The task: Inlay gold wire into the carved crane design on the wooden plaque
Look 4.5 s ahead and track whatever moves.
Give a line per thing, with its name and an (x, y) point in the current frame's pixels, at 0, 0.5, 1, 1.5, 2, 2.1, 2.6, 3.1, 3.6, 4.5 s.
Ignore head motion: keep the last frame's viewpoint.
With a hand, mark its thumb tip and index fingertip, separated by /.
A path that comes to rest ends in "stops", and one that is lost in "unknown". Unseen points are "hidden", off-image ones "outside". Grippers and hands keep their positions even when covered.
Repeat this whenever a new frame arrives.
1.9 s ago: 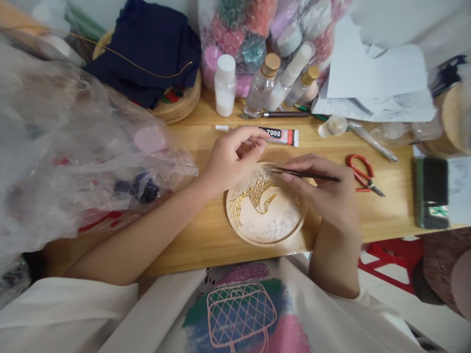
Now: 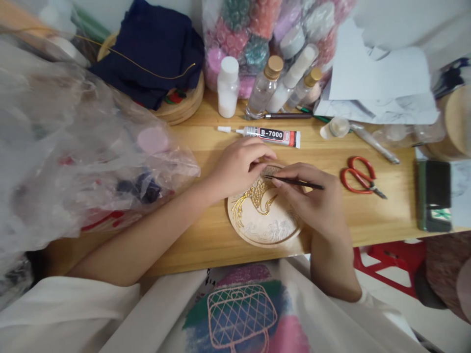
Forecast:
black tweezers: (294, 181) (299, 185) (288, 198) (284, 201) stops
left hand: (259, 163)/(273, 163) (260, 162)/(273, 162) (256, 163)/(273, 161) (258, 163)/(272, 162) (241, 158)/(264, 156) (240, 166)/(258, 163) (241, 190)/(251, 187) stops
right hand: (273, 183)/(272, 180) (276, 186)/(276, 183) (270, 194)/(266, 192) (266, 195)/(263, 193) stops

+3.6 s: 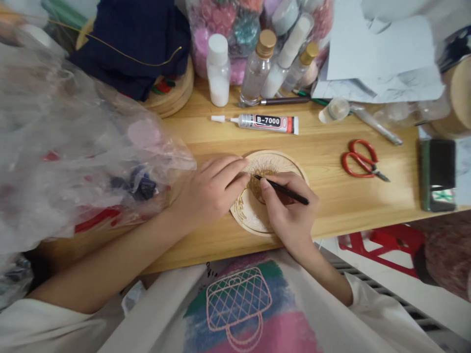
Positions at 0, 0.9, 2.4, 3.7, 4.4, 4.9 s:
black tweezers: (283, 190) (281, 191) (302, 181) stops
right hand: (263, 183)/(261, 183) (262, 185)/(261, 183) (282, 171)/(284, 173) stops

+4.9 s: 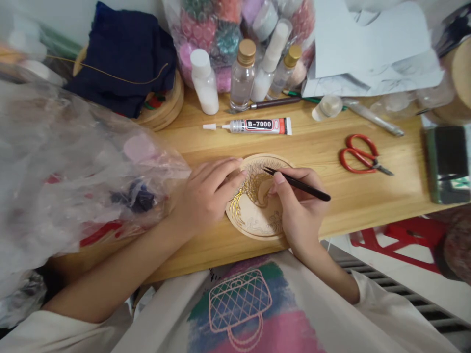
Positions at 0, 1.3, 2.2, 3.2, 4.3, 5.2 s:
black tweezers: (297, 183) (296, 183) (297, 184) (297, 183) (298, 183) (299, 166)
left hand: (237, 185)/(246, 177) (240, 189)/(248, 181) (238, 186)/(247, 181) (230, 182)/(246, 158) (247, 202)/(244, 194) (251, 205)/(249, 195)

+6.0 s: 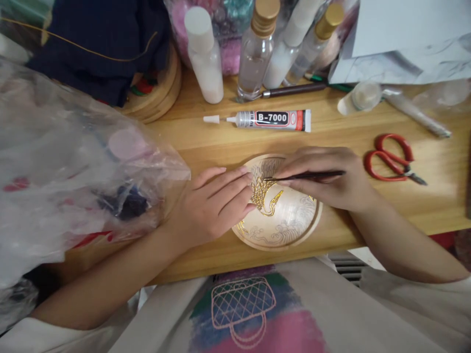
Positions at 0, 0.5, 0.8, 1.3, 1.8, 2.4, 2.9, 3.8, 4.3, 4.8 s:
black tweezers: (305, 176) (304, 178) (303, 178) (307, 178) (320, 166) (352, 197) hidden (329, 142) stops
left hand: (252, 203)/(253, 196) (252, 202)/(251, 193) (251, 202)/(253, 195) (251, 202)/(250, 192) (250, 200)/(250, 192) (295, 203)/(285, 217) (252, 235)/(226, 227) (215, 220)/(208, 217) (212, 222)/(202, 229) (215, 222)/(206, 219)
right hand: (281, 186)/(276, 185) (279, 187)/(276, 185) (278, 187)/(275, 184) (280, 191)/(276, 189) (287, 182)/(288, 175) (310, 216)/(317, 212) (408, 170)/(410, 151) (298, 154)/(296, 149) (298, 150)/(298, 146) (298, 150)/(299, 145)

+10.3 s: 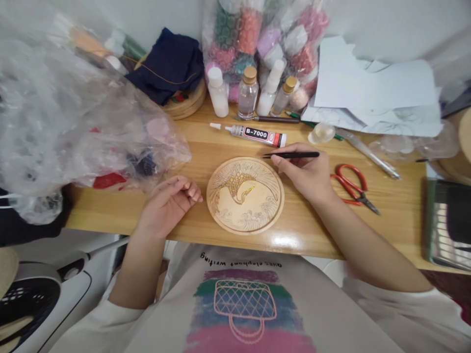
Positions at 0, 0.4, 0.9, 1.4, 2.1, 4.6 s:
left hand: (190, 183)/(186, 193) (194, 192)/(190, 193) (196, 197)/(190, 195) (202, 195)/(195, 193) (200, 190)/(197, 194) (170, 216)/(174, 218)

